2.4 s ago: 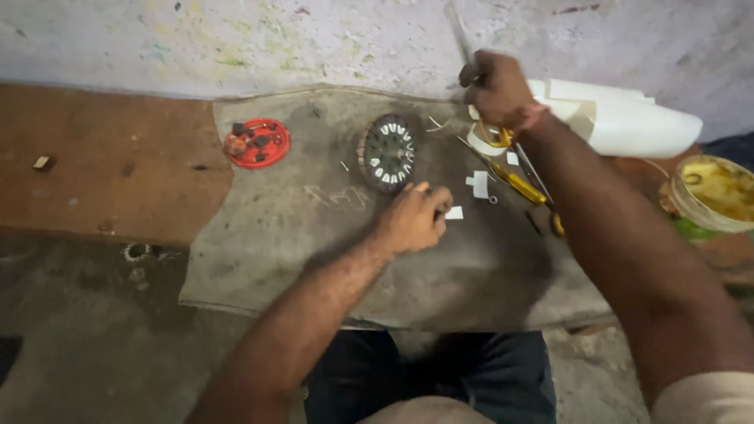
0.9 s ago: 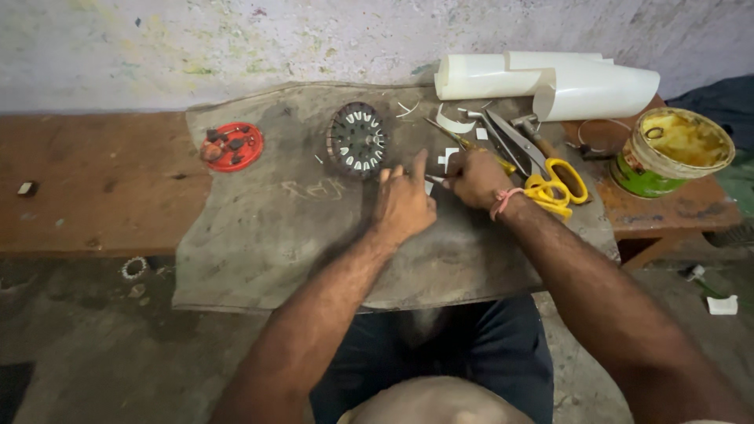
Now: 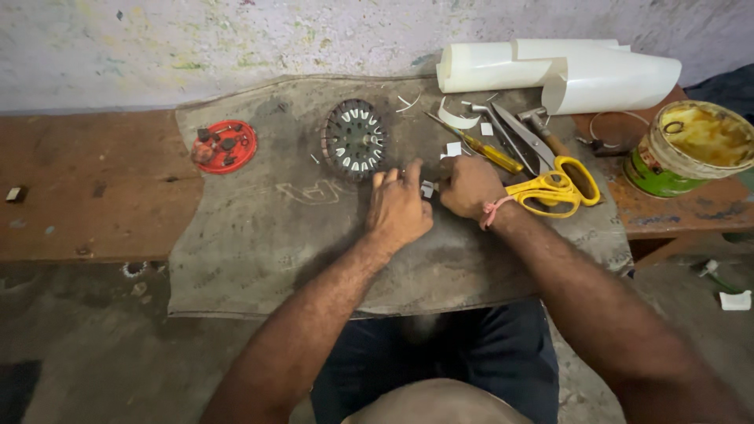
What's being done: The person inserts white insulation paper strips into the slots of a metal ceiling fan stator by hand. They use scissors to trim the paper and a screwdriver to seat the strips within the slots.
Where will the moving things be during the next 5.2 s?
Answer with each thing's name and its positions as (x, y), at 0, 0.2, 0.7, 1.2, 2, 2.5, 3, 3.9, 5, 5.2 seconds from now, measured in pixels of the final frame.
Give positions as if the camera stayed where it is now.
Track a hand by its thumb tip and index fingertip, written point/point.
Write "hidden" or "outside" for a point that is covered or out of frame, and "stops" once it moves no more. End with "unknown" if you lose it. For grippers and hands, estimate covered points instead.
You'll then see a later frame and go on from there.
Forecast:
yellow-handled scissors with shiny blades: (500, 192) (499, 192) (489, 199) (488, 198) (494, 203) (499, 209) (546, 170) (541, 181) stops
left hand: (422, 204)/(414, 159) (421, 204)/(411, 153) (429, 205)/(387, 157) (410, 199)/(414, 133) (406, 198)/(414, 145) (408, 189)/(412, 152) (424, 186)/(411, 172) (414, 183)/(416, 174) (416, 184)/(416, 182) (417, 185)/(417, 183)
right hand: (444, 185)/(439, 176) (444, 182)/(444, 173) (441, 198)/(435, 183) (447, 199)/(427, 185) (452, 210)/(431, 195) (455, 216)/(433, 200) (497, 156)/(489, 146) (439, 186)/(431, 179) stops

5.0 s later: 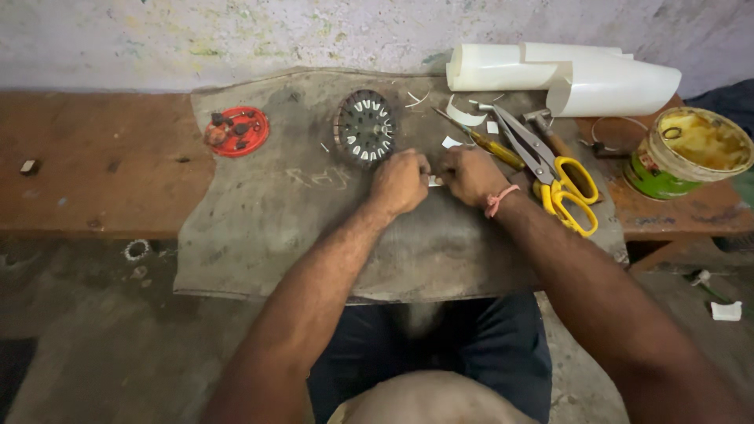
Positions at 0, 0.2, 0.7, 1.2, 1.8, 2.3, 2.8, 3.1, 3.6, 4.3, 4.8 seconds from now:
yellow-handled scissors with shiny blades: (543, 177) (543, 177) (543, 177) (543, 177) (543, 177) (543, 177) (547, 167) (539, 166) (523, 169) (512, 194) (513, 188)
left hand: (425, 176)/(424, 174) (425, 176)/(426, 175) (426, 178)/(427, 177) (425, 178)/(427, 176) (426, 179)/(426, 178) (419, 181)/(426, 180) (420, 190)/(428, 180) (430, 186)/(428, 180) (435, 180)/(422, 176) (437, 180)/(430, 173) (436, 186)/(429, 179)
right hand: (443, 176)/(441, 172) (444, 175)/(444, 175) (445, 177)/(443, 176) (448, 178)/(445, 178) (450, 185)/(446, 183) (454, 194)/(447, 186) (506, 144)/(501, 128) (529, 154)/(525, 146) (496, 160)/(486, 145) (453, 176)/(462, 167) (455, 173)/(460, 164)

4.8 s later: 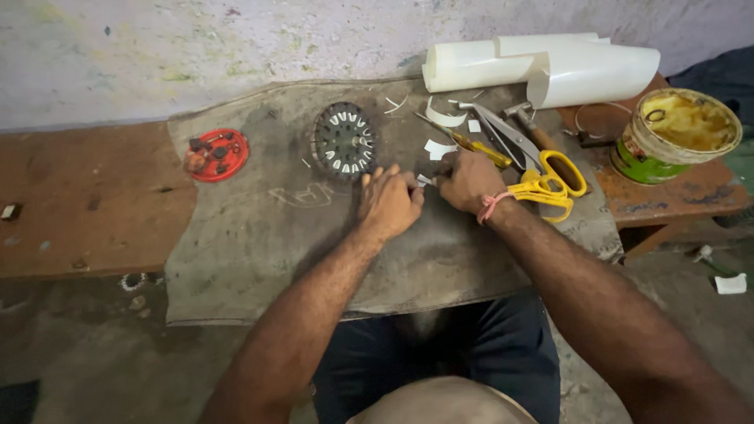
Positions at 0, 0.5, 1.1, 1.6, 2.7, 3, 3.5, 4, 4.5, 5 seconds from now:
yellow-handled scissors with shiny blades: (496, 192) (495, 196) (492, 197) (493, 198) (481, 188) (479, 193) (485, 200) (484, 201) (484, 200) (479, 187)
left hand: (419, 195)/(412, 188) (418, 195)/(412, 191) (419, 194)/(411, 185) (419, 194)/(411, 190) (401, 196)/(401, 158) (403, 198)/(405, 156) (402, 200)/(404, 170) (403, 201)/(405, 175) (404, 187)/(407, 166) (408, 178)/(407, 156)
right hand: (438, 180)/(442, 170) (433, 185)/(432, 179) (434, 186)/(437, 179) (435, 183)/(439, 177) (442, 201)/(422, 178) (439, 198)/(420, 179) (439, 208)/(419, 182) (439, 209)/(419, 186) (441, 215)/(420, 197) (440, 208)/(430, 202)

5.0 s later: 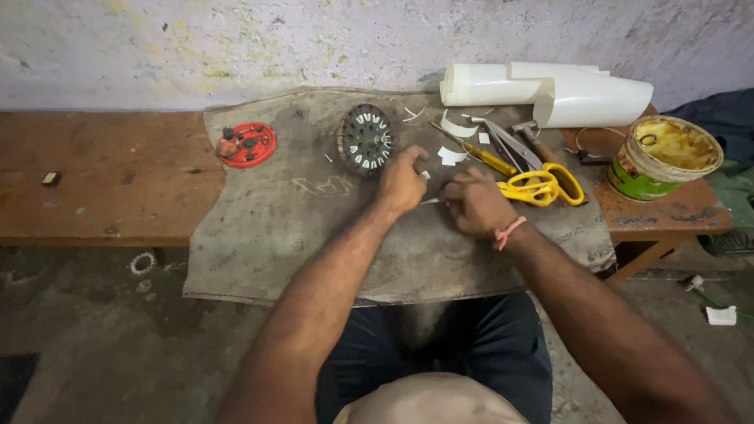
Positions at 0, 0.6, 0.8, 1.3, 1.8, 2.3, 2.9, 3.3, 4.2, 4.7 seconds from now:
small white insulation paper piece: (425, 174) (442, 175) (441, 170) (429, 188) (407, 177) (385, 147) (345, 133) hidden hidden hidden
left hand: (424, 176)/(425, 156) (431, 184)/(437, 162) (429, 174)/(428, 158) (423, 187)/(421, 184) (400, 178)/(398, 178) (330, 140)/(326, 136) (336, 144)/(333, 131) stops
right hand: (453, 202)/(444, 197) (451, 170)/(453, 171) (447, 171)/(452, 175) (434, 186)/(439, 189) (411, 195)/(410, 179) (388, 155)/(389, 141) (349, 139)/(350, 129) (350, 133)/(349, 134) (346, 136)/(342, 133) (347, 136)/(348, 129)

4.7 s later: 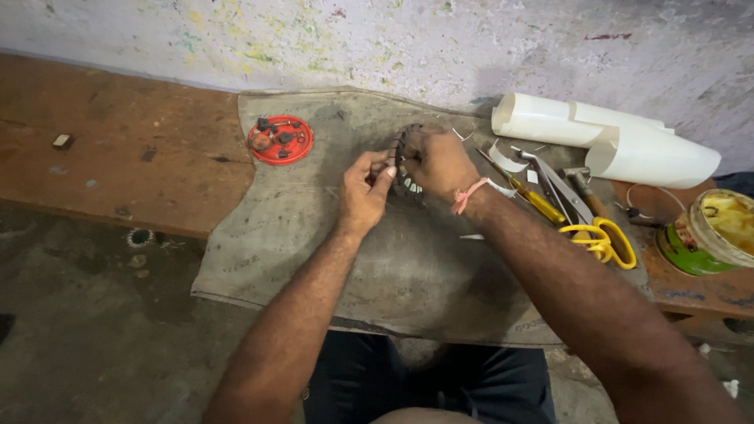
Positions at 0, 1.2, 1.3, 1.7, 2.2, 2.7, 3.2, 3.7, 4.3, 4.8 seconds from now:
round metal fan stator: (412, 161) (451, 158) (455, 158) (457, 158) (459, 159) (455, 158) (453, 161) stops
left hand: (391, 170)/(391, 155) (454, 170)/(447, 142) (457, 173)/(450, 143) (460, 175)/(455, 144) (462, 179)/(457, 149) (465, 186)/(457, 148) (464, 188)/(453, 142) (462, 185)/(452, 147) (453, 176)/(449, 151) (445, 173)/(442, 149)
right hand: (407, 164)/(410, 157) (464, 164)/(471, 159) (465, 164)/(472, 159) (465, 165)/(472, 161) (463, 168)/(469, 162) (466, 169)/(468, 164) (466, 168)/(468, 164) (464, 169)/(467, 162) (463, 175)/(466, 158) (465, 178)/(466, 163)

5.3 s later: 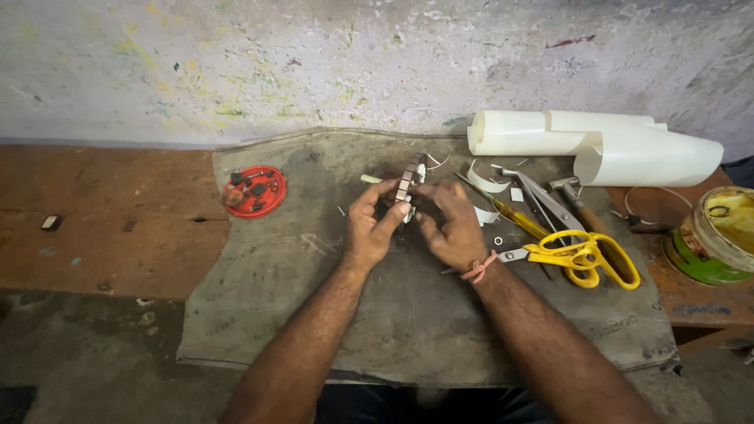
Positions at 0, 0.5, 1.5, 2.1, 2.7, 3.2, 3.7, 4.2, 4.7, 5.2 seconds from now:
round metal fan stator: (408, 193) (410, 194) (394, 190) (383, 192) (375, 206) stops
curved white insulation paper strip: (485, 184) (485, 184) (485, 184) (478, 183) (472, 208) (433, 212) (440, 222) (474, 224) (453, 222) (454, 225)
notched white paper scrap: (485, 216) (485, 216) (485, 216) (485, 216) (485, 216) (485, 216) (487, 205) (481, 216) (475, 228) (475, 228)
left hand: (405, 207)/(399, 184) (408, 210)/(401, 190) (374, 192)/(371, 179) (361, 188)/(353, 176) (429, 249)/(423, 232) (432, 234)/(427, 233) (436, 238)/(434, 233) (480, 232)/(482, 224) (452, 228)/(458, 220) (448, 233)/(451, 222)
right hand: (424, 218)/(418, 187) (429, 217)/(418, 190) (474, 224)/(468, 196) (504, 206)/(495, 193) (486, 236)/(503, 231) (508, 231)/(510, 213) (499, 214)/(499, 210) (490, 248)/(490, 246) (584, 279)/(566, 251) (573, 275)/(546, 243)

